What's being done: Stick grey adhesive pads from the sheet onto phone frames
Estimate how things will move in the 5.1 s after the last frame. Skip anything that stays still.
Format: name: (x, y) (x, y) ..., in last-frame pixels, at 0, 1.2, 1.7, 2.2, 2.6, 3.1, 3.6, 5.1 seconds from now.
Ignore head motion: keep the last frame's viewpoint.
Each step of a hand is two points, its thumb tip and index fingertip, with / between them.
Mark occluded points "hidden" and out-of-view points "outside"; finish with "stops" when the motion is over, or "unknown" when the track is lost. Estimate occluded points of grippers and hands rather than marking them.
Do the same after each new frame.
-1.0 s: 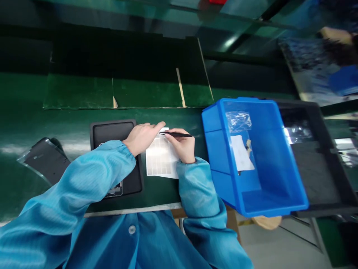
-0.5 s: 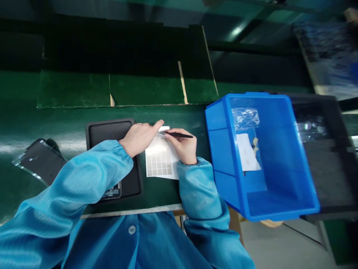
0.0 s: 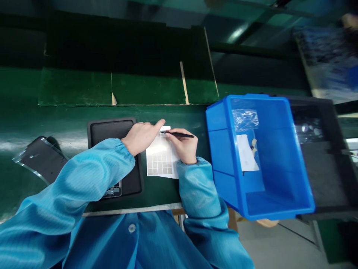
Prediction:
black tweezers: (178, 134) (130, 165) (132, 159) (127, 160) (133, 161) (130, 162) (127, 159) (127, 159)
small grey adhesive pad: hidden (101, 168) (107, 159) (104, 159) (110, 156) (106, 159) stops
left hand: (151, 134)/(162, 122) (101, 168)/(98, 151) (89, 163)/(84, 148) (98, 166)/(95, 156) (100, 168)/(102, 157) (97, 167)/(97, 155) (96, 166)/(94, 154) (97, 166)/(95, 153)
right hand: (167, 133)/(169, 131) (114, 167)/(120, 161) (117, 159)/(122, 156) (112, 158)/(117, 157) (119, 157)/(123, 156) (116, 160)/(120, 159) (114, 159)/(116, 157) (113, 158)/(116, 156)

